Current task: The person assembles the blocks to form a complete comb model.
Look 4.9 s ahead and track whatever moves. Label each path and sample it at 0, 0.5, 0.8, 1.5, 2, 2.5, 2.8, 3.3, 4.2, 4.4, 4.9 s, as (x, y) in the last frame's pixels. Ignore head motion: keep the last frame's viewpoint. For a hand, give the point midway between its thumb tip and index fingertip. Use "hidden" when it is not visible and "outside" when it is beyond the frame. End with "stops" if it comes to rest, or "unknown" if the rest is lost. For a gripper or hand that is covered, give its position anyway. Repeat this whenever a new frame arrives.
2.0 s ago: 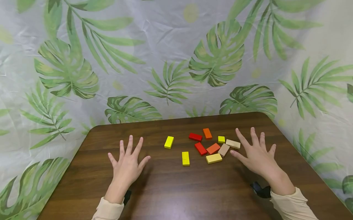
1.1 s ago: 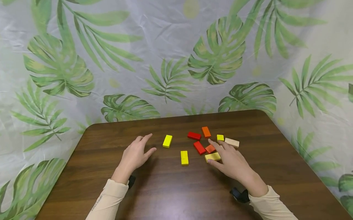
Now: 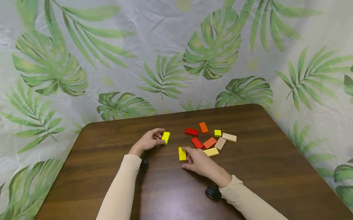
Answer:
bright yellow rectangular block: (165, 137) (166, 138) (166, 138) (166, 138) (165, 138) (169, 134) stops
bright yellow rectangular block: (182, 154) (182, 154) (182, 154) (181, 154) (181, 154) (181, 154) (181, 154) (181, 153) (181, 150) (179, 147) (173, 144)
right hand: (184, 157) (184, 157) (184, 157) (184, 157) (184, 157) (184, 158) (184, 158) (184, 154) (185, 151) (183, 147) (177, 145)

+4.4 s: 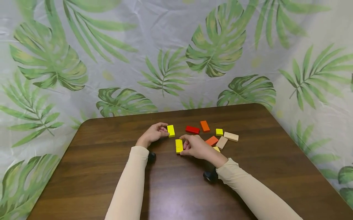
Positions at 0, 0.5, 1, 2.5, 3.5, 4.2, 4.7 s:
bright yellow rectangular block: (179, 145) (174, 143) stops
pale yellow rectangular block: (216, 149) (216, 149) (216, 149) (216, 149) (216, 149) (210, 153) (210, 158)
right hand: (183, 146) (178, 143) (178, 141) (177, 142) (211, 146) (214, 151) (215, 157)

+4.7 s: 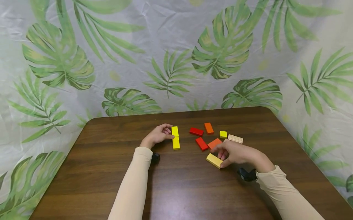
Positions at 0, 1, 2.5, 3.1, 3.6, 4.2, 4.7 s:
pale yellow rectangular block: (215, 161) (213, 163) (191, 156) (183, 155) (180, 154) stops
right hand: (219, 159) (217, 161) (196, 156) (188, 155) (185, 154) stops

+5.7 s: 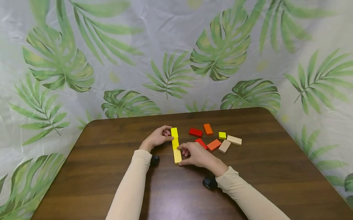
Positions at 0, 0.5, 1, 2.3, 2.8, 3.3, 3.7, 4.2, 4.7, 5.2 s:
left hand: (177, 132) (177, 132) (177, 134) (177, 140) (179, 141) (181, 146) stops
right hand: (182, 156) (182, 156) (182, 156) (182, 156) (183, 155) (204, 141) (219, 133) (226, 132) (225, 134) (225, 136)

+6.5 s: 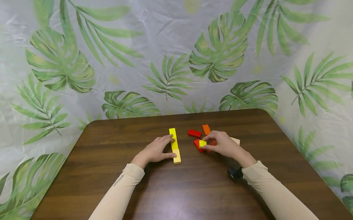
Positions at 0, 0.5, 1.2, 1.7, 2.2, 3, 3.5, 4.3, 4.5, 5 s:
small yellow cube: (202, 144) (192, 157) (184, 165) (180, 165) stops
right hand: (207, 144) (195, 156) (188, 165) (184, 166) (182, 166) (182, 167) (182, 167) (183, 166) (184, 164) (203, 152)

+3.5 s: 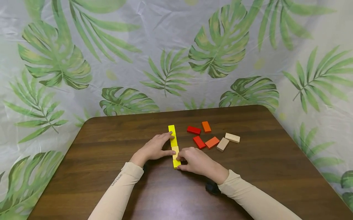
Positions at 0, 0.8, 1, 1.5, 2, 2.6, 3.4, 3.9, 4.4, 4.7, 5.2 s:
right hand: (182, 164) (182, 164) (184, 161) (202, 149) (225, 139) (229, 143) (227, 146) (227, 146) (227, 146) (229, 146) (224, 148)

